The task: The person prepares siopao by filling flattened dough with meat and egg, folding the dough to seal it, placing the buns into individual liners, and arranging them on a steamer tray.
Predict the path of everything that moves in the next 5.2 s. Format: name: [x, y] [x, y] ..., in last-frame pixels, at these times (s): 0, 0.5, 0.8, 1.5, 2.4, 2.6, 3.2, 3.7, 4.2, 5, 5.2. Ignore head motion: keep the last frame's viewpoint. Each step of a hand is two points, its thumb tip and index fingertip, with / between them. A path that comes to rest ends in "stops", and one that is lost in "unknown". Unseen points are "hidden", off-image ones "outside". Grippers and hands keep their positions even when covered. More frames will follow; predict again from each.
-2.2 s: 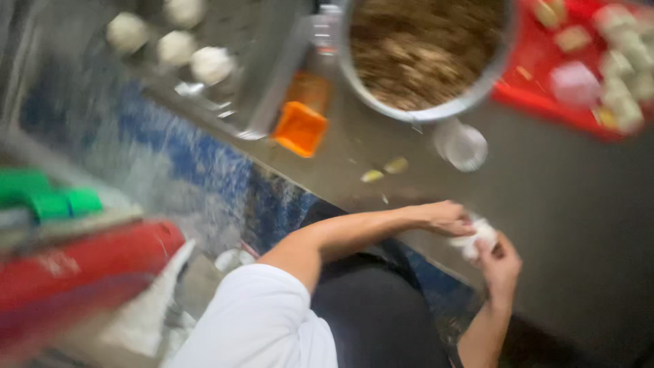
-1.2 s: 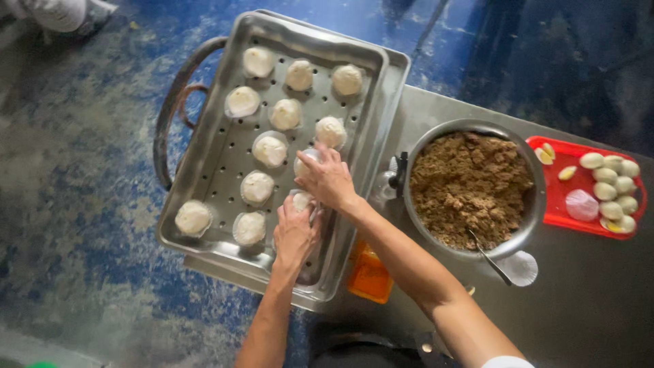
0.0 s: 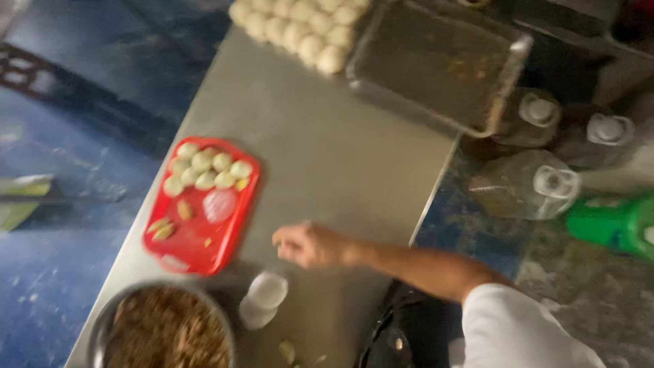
white dough piece / bun: hidden [403, 51] [397, 62] [347, 213] [260, 329] outside outside outside [245, 360] [227, 333] [207, 335]
white dough piece / bun: hidden hidden [377, 85] [350, 244] [357, 259] stops
metal spoon: [248, 260] [248, 260] [248, 260] [248, 260] [248, 260] [248, 260] [248, 260] [249, 295] [231, 322] [232, 321] [235, 327]
left hand: [273, 291]/[273, 273] [333, 220]/[332, 213] [332, 209]/[334, 201] [327, 220]/[338, 221] [212, 339]/[237, 282] outside/[226, 311] outside outside [240, 364]/[242, 350] [211, 348]/[220, 327] [191, 345]/[197, 324]
right hand: [283, 252]/[280, 244] [384, 52]/[405, 40] [389, 59]/[408, 51] [346, 222]/[345, 199] [251, 352]/[231, 309] outside/[227, 306] outside [255, 300]/[259, 296] [246, 321]/[247, 319] [252, 315]/[239, 314] [260, 326]/[239, 322]

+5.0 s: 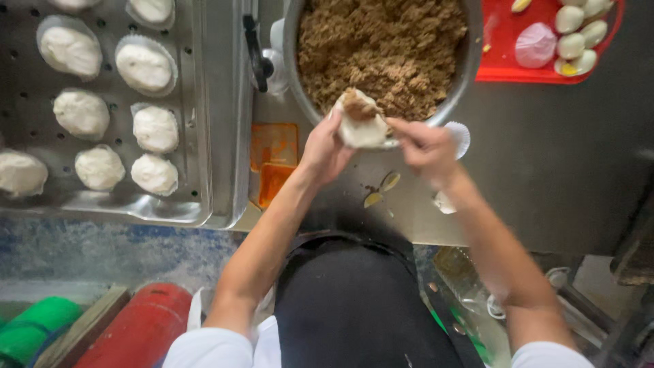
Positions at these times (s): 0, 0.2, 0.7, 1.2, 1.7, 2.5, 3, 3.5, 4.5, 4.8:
white dough piece / bun: [360, 119] [353, 101] [354, 120] [367, 183] [384, 187] [402, 218] [405, 215] [415, 238] [400, 222] [401, 214]
metal spoon: [382, 120] [397, 137] [424, 120] [445, 147] stops
boiled egg wedge: [389, 181] [389, 181] [389, 181] [389, 181] [429, 196] [418, 247] [425, 248] [439, 272] hidden hidden
left hand: [334, 110]/[354, 103] [333, 89]/[354, 78] [347, 108]/[355, 98] [376, 187]/[374, 164] [381, 177]/[391, 172] [404, 227]/[412, 197] [412, 238]/[412, 203] [421, 254]/[428, 221] [399, 235]/[396, 174] [391, 221]/[405, 192]
right hand: [400, 139]/[390, 122] [405, 160]/[400, 137] [432, 146]/[430, 130] [471, 173]/[466, 174] [416, 191]/[425, 178] [428, 230]/[432, 219] [431, 241]/[439, 224] [439, 257]/[449, 240] [417, 238]/[423, 228] [413, 233]/[421, 222]

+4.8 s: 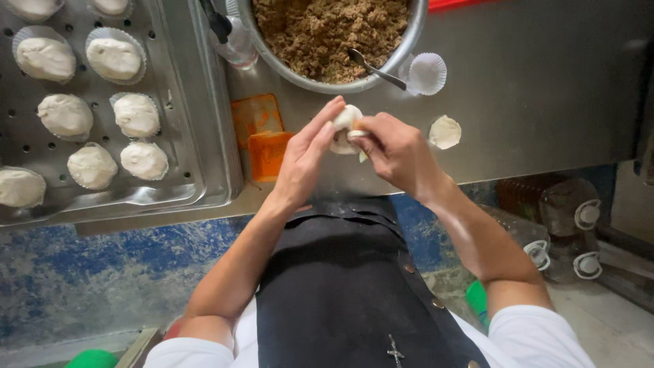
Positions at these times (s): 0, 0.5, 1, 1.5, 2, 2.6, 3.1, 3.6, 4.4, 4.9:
white dough piece / bun: [345, 129] [325, 149] [341, 143] [350, 124] [370, 139] [423, 116] [428, 131] [506, 138] stops
white dough piece / bun: [445, 132] [445, 132] [445, 132] [445, 132] [445, 132] [445, 132] [445, 132] [445, 132] [381, 151] [333, 162]
white paper liner: hidden hidden hidden hidden [445, 70] [445, 70] [429, 139] [503, 138] stops
left hand: [330, 128]/[343, 104] [336, 191]/[316, 118] [341, 164]/[353, 114] [343, 122]/[356, 90] [378, 137]/[385, 112] [408, 120]/[392, 105] [400, 97]/[417, 101] [407, 117]/[407, 124] [378, 95]/[415, 77] [313, 130]/[342, 112]
right hand: [356, 139]/[358, 123] [352, 161]/[351, 141] [362, 151]/[369, 128] [372, 127]/[375, 113] [388, 142]/[393, 130] [429, 121]/[444, 96] [451, 129]/[457, 110] [485, 146]/[502, 134] [439, 106]/[445, 59] [349, 156]/[349, 135]

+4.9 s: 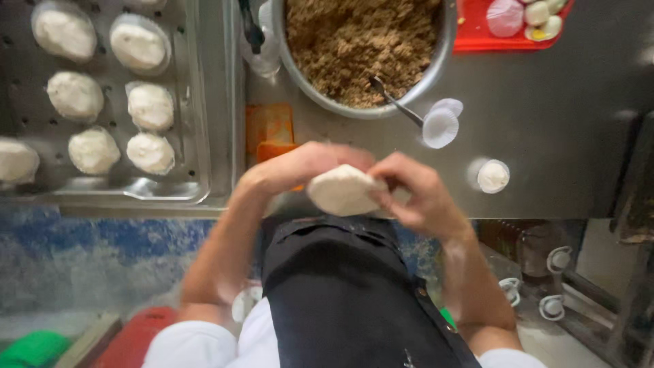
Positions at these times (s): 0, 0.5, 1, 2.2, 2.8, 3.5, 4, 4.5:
white dough piece / bun: [345, 190] [318, 165] [302, 120] [331, 100] [331, 114] [337, 118] [312, 123] [308, 123]
metal spoon: [396, 102] [384, 75] [334, 101] [372, 93] [378, 95] [359, 117] [378, 100] [349, 103]
left hand: [341, 167]/[365, 149] [314, 163]/[321, 152] [300, 114]/[301, 101] [328, 84]/[333, 74] [323, 101]/[334, 92] [324, 104]/[336, 97] [303, 110]/[315, 101] [299, 110]/[309, 103]
right hand: [370, 193]/[373, 175] [395, 93]/[394, 88] [348, 108]/[339, 99] [391, 120]/[388, 97] [390, 118]/[386, 111] [386, 138]/[373, 120] [392, 119]/[386, 105] [369, 116]/[359, 101]

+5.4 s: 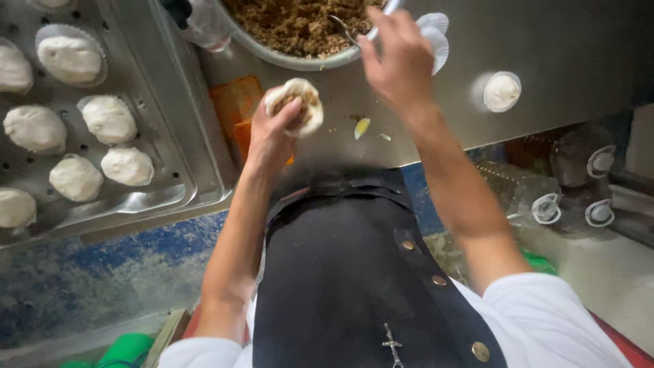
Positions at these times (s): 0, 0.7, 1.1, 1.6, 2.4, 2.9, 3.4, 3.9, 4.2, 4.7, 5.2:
white dough piece / bun: [295, 106] [321, 116] [314, 110] [312, 106] [309, 123] [332, 153] [345, 148] [386, 100] [424, 50] [468, 12] [399, 140]
boiled egg wedge: [362, 128] [355, 115] [320, 112] [314, 107] [316, 115] hidden hidden hidden hidden hidden hidden
left hand: [296, 100]/[295, 86] [304, 101]/[320, 96] [319, 110]/[317, 91] [314, 111]/[312, 74] [318, 126]/[302, 88] [343, 152]/[343, 120] [344, 152]/[327, 88] [370, 98]/[375, 46] [390, 60]/outside [423, 23]/outside [447, 210]/[400, 86]
right hand: [374, 42]/[373, 30] [353, 119]/[357, 101] [335, 126]/[331, 114] [353, 92]/[342, 82] [334, 124]/[335, 110] [351, 154]/[353, 144] [367, 154]/[366, 133] [398, 120]/[414, 100] [431, 81]/[448, 56] [461, 44]/outside [439, 126]/[444, 95]

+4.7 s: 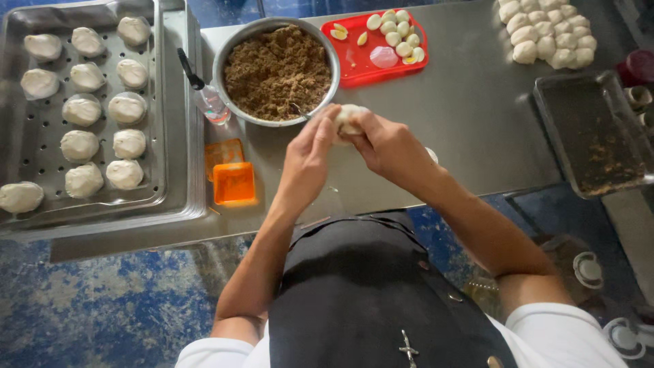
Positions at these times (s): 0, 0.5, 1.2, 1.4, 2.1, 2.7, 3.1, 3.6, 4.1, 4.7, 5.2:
white dough piece / bun: [431, 155] [431, 155] [431, 155] [431, 155] [431, 155] [431, 155] [455, 192] [418, 171] [113, 184] [150, 191] [150, 191]
white dough piece / bun: [348, 123] [318, 162] [285, 200] [285, 199] [360, 210] [358, 200] [425, 204] [355, 203] [71, 222] [75, 224] [91, 216]
white paper liner: [412, 181] [412, 181] [412, 181] [412, 181] [412, 181] [412, 181] [453, 195] [414, 175] [109, 186] [150, 190] [150, 190]
white paper liner: [340, 151] [340, 151] [340, 151] [340, 151] [340, 151] [364, 181] [434, 179] [344, 188] [49, 217] [60, 225] [91, 217]
left hand: [329, 125]/[337, 108] [334, 178]/[311, 134] [266, 183]/[297, 179] [265, 179]/[288, 169] [348, 198]/[342, 189] [326, 184]/[340, 183] [425, 224]/[426, 213] [351, 200]/[355, 202] [86, 215]/[84, 213] [105, 254]/[94, 248] [148, 217]/[143, 208]
right hand: [349, 134]/[356, 114] [342, 164]/[339, 147] [296, 198]/[293, 188] [294, 200]/[294, 188] [362, 216]/[359, 191] [363, 197]/[359, 185] [448, 208]/[458, 194] [413, 175]/[416, 165] [64, 188]/[47, 155] [79, 237]/[60, 214] [179, 181]/[171, 154]

